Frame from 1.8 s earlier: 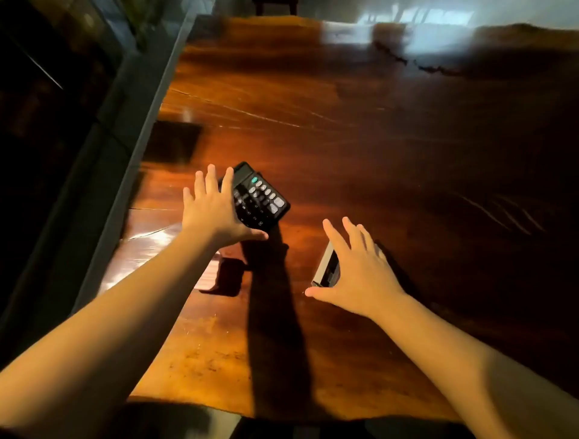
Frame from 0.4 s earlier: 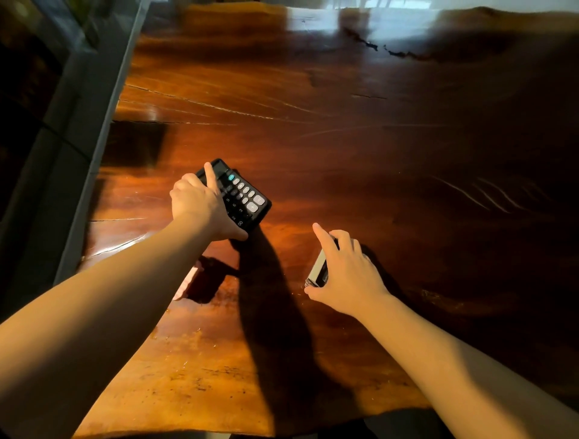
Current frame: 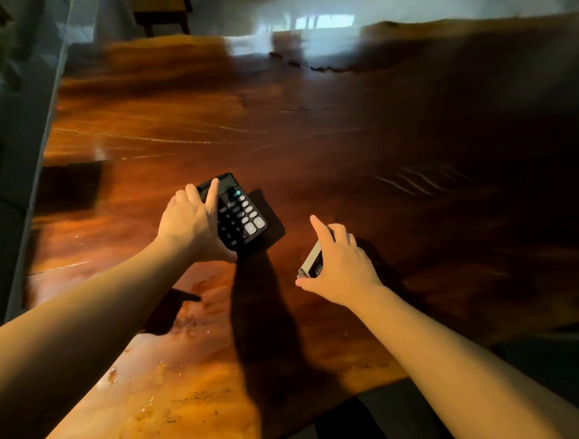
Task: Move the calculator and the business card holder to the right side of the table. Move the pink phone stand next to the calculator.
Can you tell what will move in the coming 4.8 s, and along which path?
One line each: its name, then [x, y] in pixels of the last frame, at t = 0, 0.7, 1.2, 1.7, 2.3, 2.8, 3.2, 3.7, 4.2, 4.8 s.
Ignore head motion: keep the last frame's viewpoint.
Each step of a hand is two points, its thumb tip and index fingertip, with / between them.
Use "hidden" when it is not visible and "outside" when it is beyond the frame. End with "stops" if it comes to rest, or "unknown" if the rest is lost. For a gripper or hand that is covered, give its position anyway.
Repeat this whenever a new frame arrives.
black calculator: [231, 213] [420, 190] [488, 214] [487, 228] [481, 226] stops
clear business card holder: [314, 259] [473, 237] [527, 256] [525, 264] stops
pink chair-shaped phone stand: [132, 314] [132, 314] [132, 314] [132, 314] [132, 314] [132, 314] [112, 310] [127, 301] [238, 243] [423, 191]
left hand: [247, 258]/[212, 176] [421, 230]/[422, 157] [476, 243]/[502, 182] [466, 250]/[506, 198] [442, 224]/[427, 169] [249, 249]/[191, 206] [164, 311]/[62, 287] [157, 324]/[115, 304] [254, 272]/[226, 251] [424, 220]/[400, 193]
right hand: [295, 279]/[313, 213] [450, 242]/[498, 203] [506, 256]/[559, 229] [504, 262]/[553, 239] [470, 242]/[499, 215] [320, 259]/[326, 226] [256, 301]/[260, 268] [257, 307]/[261, 274] [333, 286]/[341, 253] [447, 286]/[461, 265]

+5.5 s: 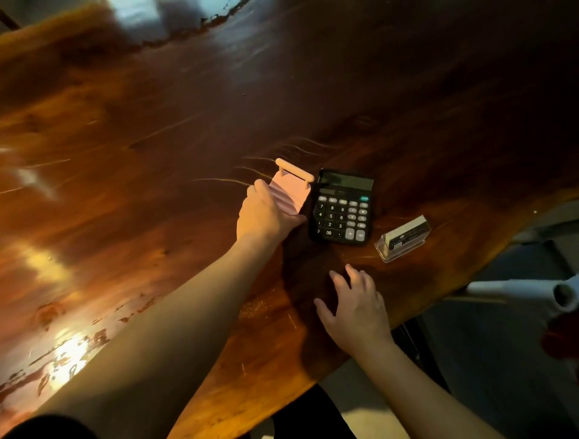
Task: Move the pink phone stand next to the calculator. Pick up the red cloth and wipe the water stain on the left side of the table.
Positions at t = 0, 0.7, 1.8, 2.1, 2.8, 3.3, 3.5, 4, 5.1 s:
red cloth: [562, 339] [562, 339] [562, 339] [562, 339] [558, 350] outside outside outside [81, 417]
left hand: [308, 219]/[271, 192] [247, 282]/[216, 233] outside outside outside outside outside outside outside
right hand: [316, 297]/[332, 268] [309, 324]/[324, 284] outside outside outside outside outside outside outside

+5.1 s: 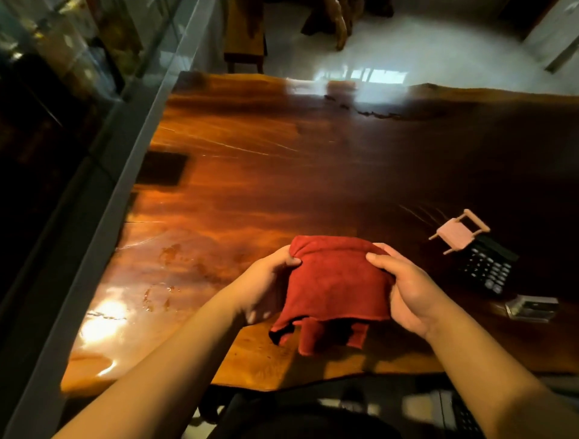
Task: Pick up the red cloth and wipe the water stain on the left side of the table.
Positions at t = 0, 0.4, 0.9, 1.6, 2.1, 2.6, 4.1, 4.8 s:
red cloth: [335, 285] [338, 268] [318, 273] [319, 272] [289, 265] [232, 256] [262, 294] [242, 307]
left hand: [302, 267]/[318, 249] [309, 249]/[324, 241] [228, 262]/[212, 247] [172, 313]/[122, 290] [175, 313]/[124, 290] [175, 316]/[124, 291] [173, 333]/[134, 290] [154, 312]/[123, 290]
right hand: [362, 256]/[355, 246] [358, 242]/[350, 236] [319, 271]/[325, 251] [295, 267]/[312, 243] [264, 265]/[277, 237] [200, 264]/[208, 234] [232, 324]/[223, 287] [210, 336]/[205, 293]

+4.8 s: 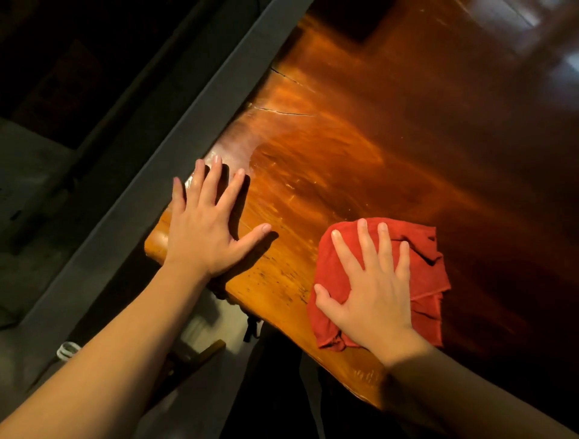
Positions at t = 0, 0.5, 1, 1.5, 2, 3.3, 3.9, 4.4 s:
red cloth: [380, 281] [321, 233] [266, 220] [317, 202] [411, 213] [319, 192] [390, 254] [452, 339]
left hand: [270, 220]/[241, 167] [235, 283]/[182, 202] [232, 286]/[178, 201] [280, 263]/[241, 169] [338, 254]/[310, 150] [284, 252]/[246, 153] [372, 291]/[357, 174] [467, 350]/[466, 231]
right hand: [318, 287]/[338, 230] [248, 246]/[263, 190] [190, 251]/[192, 190] [264, 208]/[267, 157] [373, 197]/[399, 153] [256, 199]/[266, 146] [356, 258]/[374, 208] [443, 327]/[482, 289]

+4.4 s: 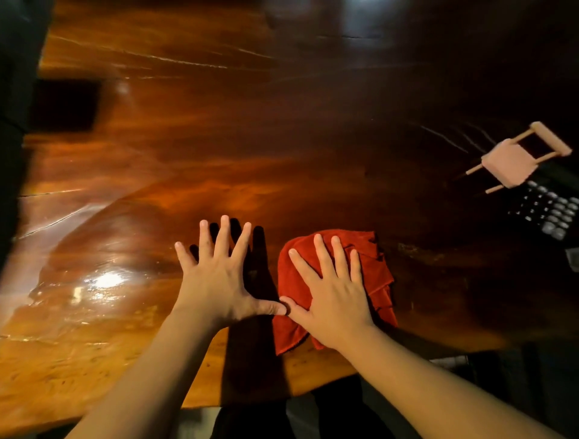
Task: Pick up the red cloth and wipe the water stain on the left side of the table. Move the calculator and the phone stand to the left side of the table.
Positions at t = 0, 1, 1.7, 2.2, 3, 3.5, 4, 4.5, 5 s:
black calculator: [549, 204] [549, 204] [549, 204] [540, 200] [398, 166] [203, 170] [164, 192] [169, 191] [169, 191]
pink chair-shaped phone stand: [510, 162] [510, 162] [510, 162] [504, 158] [309, 141] [108, 169] [85, 188] [74, 193] [74, 193]
red cloth: [333, 288] [338, 306] stops
left hand: [287, 308]/[244, 218] [360, 252]/[330, 218] [552, 193]/[533, 110] [528, 182]/[518, 117] [337, 163]/[289, 115] [139, 180]/[69, 152] [112, 193]/[42, 172] [126, 201]/[63, 174] [384, 236]/[353, 170]
right hand: [282, 298]/[294, 247] [470, 243]/[483, 224] [538, 222]/outside [529, 235]/[567, 148] [388, 215]/[396, 119] [206, 223]/[174, 124] [169, 239]/[126, 153] [171, 220]/[168, 145] [408, 201]/[429, 164]

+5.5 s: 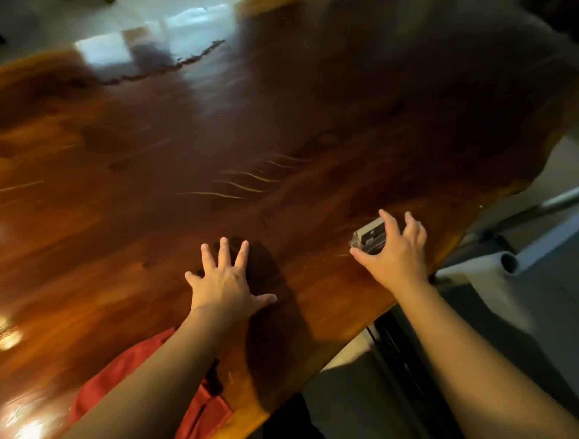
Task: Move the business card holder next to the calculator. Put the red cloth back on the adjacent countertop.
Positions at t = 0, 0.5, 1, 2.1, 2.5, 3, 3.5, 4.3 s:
clear business card holder: [373, 235] [365, 235] [215, 253] outside outside outside outside hidden
red cloth: [149, 385] [149, 385] [149, 385] [149, 385] [149, 385] [160, 401] [109, 404] outside
left hand: [278, 297]/[243, 238] [268, 301]/[241, 246] [137, 343]/[82, 302] outside [106, 427]/[76, 377] [119, 413]/[88, 416] outside/[58, 425] [292, 380]/outside
right hand: [353, 250]/[384, 211] [348, 245]/[371, 215] [194, 277]/[214, 230] outside [143, 361]/[169, 314] [162, 363]/[187, 334] [154, 372]/[144, 365] outside

